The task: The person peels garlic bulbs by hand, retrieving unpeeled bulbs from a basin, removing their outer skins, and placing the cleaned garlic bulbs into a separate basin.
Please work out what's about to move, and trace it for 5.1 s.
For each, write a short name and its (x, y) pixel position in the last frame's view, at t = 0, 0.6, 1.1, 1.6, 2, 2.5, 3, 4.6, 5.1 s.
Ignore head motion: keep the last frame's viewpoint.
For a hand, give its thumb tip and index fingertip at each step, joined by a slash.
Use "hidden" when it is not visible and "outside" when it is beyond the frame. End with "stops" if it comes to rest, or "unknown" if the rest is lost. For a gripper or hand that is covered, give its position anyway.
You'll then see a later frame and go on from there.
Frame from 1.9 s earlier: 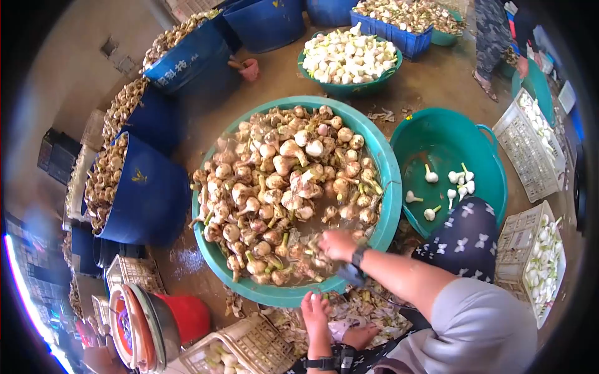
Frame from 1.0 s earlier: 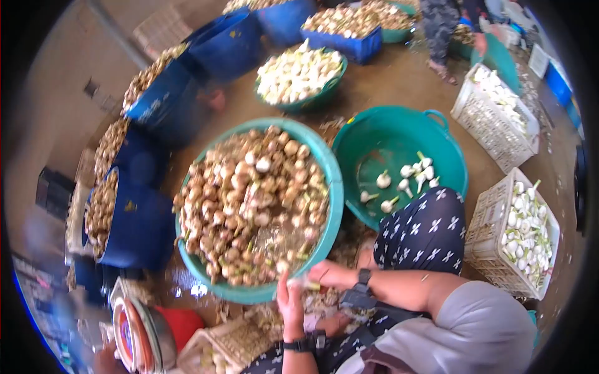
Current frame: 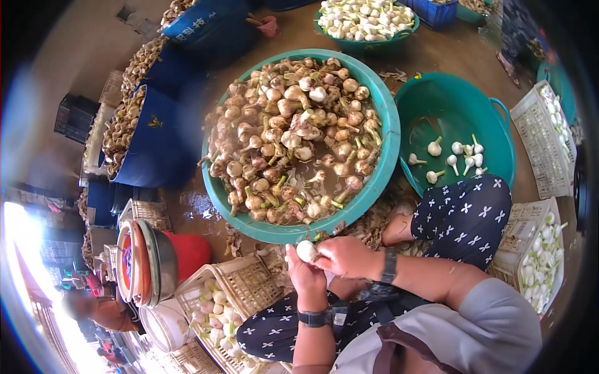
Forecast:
garlic bulb: (306, 251) (466, 127) stops
garlic bulb: hidden (315, 200) (309, 238) (321, 240) (295, 240) (377, 199) (474, 132) hidden hidden
garlic bulb: hidden hidden hidden hidden hidden hidden (303, 224) (270, 262) (262, 268)
left hand: (283, 245)/(295, 240) (279, 226)/(285, 219) (297, 229)/(309, 229) (326, 243)/(320, 227) (290, 242)/(296, 235) (310, 232)/(317, 208) (289, 215)/(302, 214) (251, 264)/(263, 265) (244, 272)/(244, 269)
right hand: (323, 262)/(327, 251) (318, 205)/(327, 206) (317, 244)/(327, 243) (326, 226)/(329, 232) (340, 233)/(336, 236) (337, 188)/(332, 197) (316, 225)/(321, 231) (275, 265)/(284, 266) (276, 256)/(282, 256)

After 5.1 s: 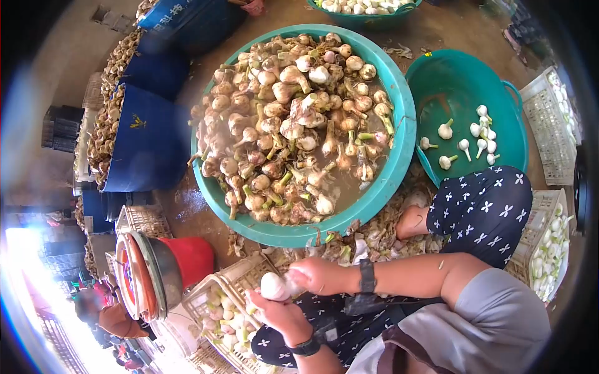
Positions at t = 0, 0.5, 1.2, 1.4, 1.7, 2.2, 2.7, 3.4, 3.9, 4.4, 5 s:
garlic bulb: (365, 172) (353, 184) (337, 263) (355, 259) (299, 264) (276, 280) (292, 281) (272, 278) (221, 325) hidden hidden
garlic bulb: hidden hidden hidden hidden hidden (370, 170) (370, 170) (370, 170) (371, 167) (327, 234) (336, 255)
left hand: (253, 291)/(253, 285) (268, 270)/(269, 259) (330, 250)/(323, 230) (350, 263)/(342, 236) (287, 259)/(294, 249) (264, 281)/(274, 276) (268, 276)/(285, 269) (253, 281)/(267, 273) (215, 333)/(226, 325) (309, 218)/(327, 219) (313, 240)/(323, 229)
right hand: (289, 275)/(295, 272) (358, 183)/(365, 180) (346, 241)/(348, 250) (350, 228)/(346, 236) (383, 237)/(369, 237) (295, 286)/(287, 263) (311, 272)/(308, 266) (313, 261)/(315, 255) (354, 168)/(362, 171) (338, 239)/(343, 238) (343, 244)/(340, 247)

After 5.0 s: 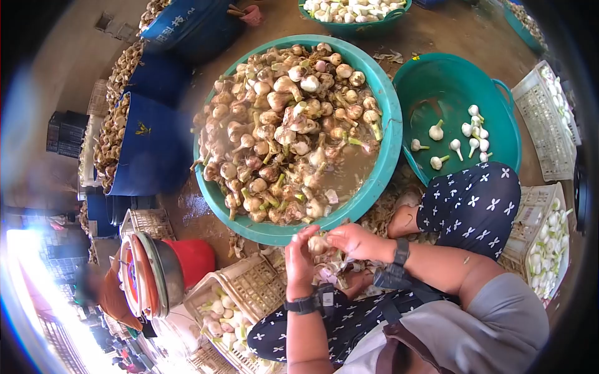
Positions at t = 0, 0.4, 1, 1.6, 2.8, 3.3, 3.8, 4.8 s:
garlic bulb: (317, 245) (328, 238) (299, 247) (307, 254) (441, 115) stops
left hand: (301, 235)/(312, 226) (322, 245)/(317, 237) (288, 250)/(299, 239) (307, 234)/(299, 231) (301, 231)/(309, 219) (304, 241)/(292, 227) (297, 243)/(290, 238) (290, 239)/(298, 240)
right hand: (329, 238)/(328, 242) (334, 222)/(327, 229) (356, 226)/(343, 235) (320, 254)/(325, 250) (323, 229)/(328, 238) (327, 229)/(316, 237) (338, 239)/(335, 223) (328, 247)/(324, 240)

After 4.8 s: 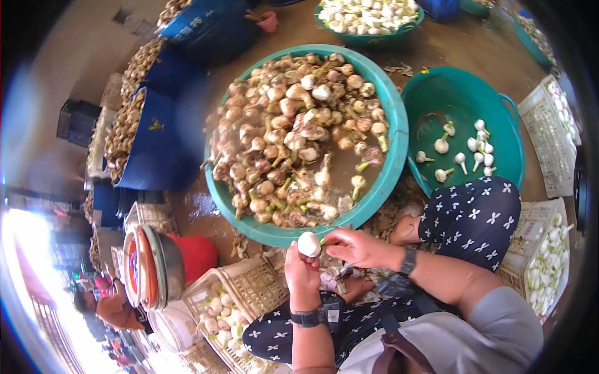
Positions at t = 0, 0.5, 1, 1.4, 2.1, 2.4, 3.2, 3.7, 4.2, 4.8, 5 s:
garlic bulb: (309, 244) hidden hidden hidden (454, 136) (454, 136) (454, 136) hidden hidden hidden hidden
garlic bulb: hidden (344, 179) (332, 221) (335, 222) (302, 239) (310, 240) (300, 233) (473, 116) stops
garlic bulb: hidden hidden hidden hidden hidden hidden hidden (352, 169) (325, 233) (326, 239) (325, 243)
left hand: (294, 240)/(301, 241) (301, 200)/(287, 197) (315, 236)/(315, 239) (305, 248)/(317, 242) (277, 251)/(291, 242) (284, 233)/(294, 235) (289, 232)/(293, 236) (311, 200)/(308, 191) (321, 216)/(320, 211) (317, 230)/(322, 215) (316, 231)/(322, 218)
right hand: (329, 249)/(326, 243) (338, 185)/(336, 188) (322, 246)/(336, 245) (321, 240)/(323, 253) (351, 240)/(347, 241) (348, 233)/(346, 224) (338, 228)/(343, 230) (356, 158)/(350, 164) (340, 245)/(344, 243) (339, 235)/(343, 243) (338, 236)/(341, 239)

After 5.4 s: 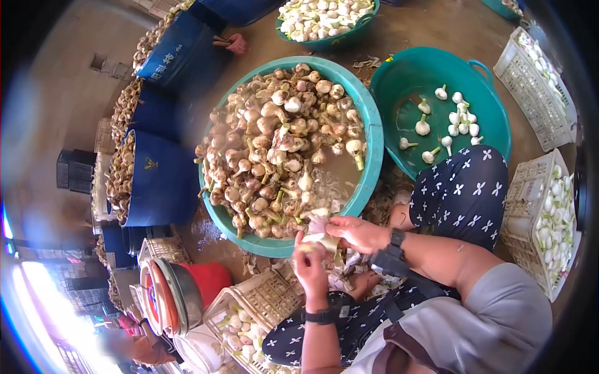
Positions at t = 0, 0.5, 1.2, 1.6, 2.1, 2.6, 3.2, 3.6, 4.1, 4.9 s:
garlic bulb: (316, 247) (290, 267) (230, 325) hidden hidden hidden hidden hidden hidden hidden
garlic bulb with green stem: (355, 148) (355, 148) (353, 153) (304, 208) (318, 241) (316, 239) (306, 255) (310, 261) (357, 205) (426, 88)
left hand: (325, 249)/(318, 236) (275, 262)/(283, 252) (243, 314)/(244, 298) (285, 226)/(298, 223) (294, 235)/(307, 227) (305, 243)/(302, 237) (284, 251)/(296, 246) (286, 248)/(285, 252) (269, 254)/(269, 230) (288, 246)/(296, 247)
right hand: (326, 223)/(320, 230) (335, 224)/(334, 226) (341, 158)/(359, 154) (311, 207)/(317, 212) (326, 230)/(324, 241) (326, 218)/(320, 226) (360, 235)/(357, 242) (320, 262)/(313, 252) (311, 232)/(314, 227) (314, 251)/(313, 248)

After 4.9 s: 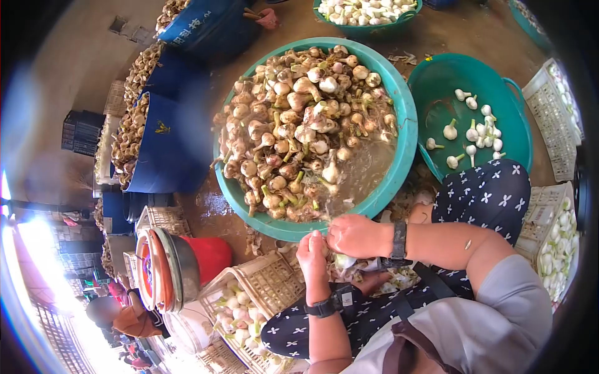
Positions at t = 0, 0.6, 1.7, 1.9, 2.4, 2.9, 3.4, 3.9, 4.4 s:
garlic bulb: (325, 243) (334, 245) (236, 314) hidden hidden hidden hidden hidden hidden
garlic bulb: hidden hidden hidden (334, 188) (327, 244) (340, 242) (304, 244) (310, 245) (305, 249)
left hand: (310, 231)/(318, 233) (341, 236)/(333, 226) (239, 305)/(245, 294) (247, 288)/(261, 277) (315, 231)/(326, 236) (335, 251)/(331, 234) (294, 249)/(298, 245) (314, 248)/(308, 251) (307, 252)/(304, 259)
right hand: (339, 240)/(339, 236) (342, 235)/(348, 234) (348, 227)/(352, 222) (337, 198)/(339, 196) (331, 248)/(341, 246) (337, 226)/(336, 230) (350, 243)/(345, 238) (323, 246)/(331, 243) (319, 248)/(326, 242)

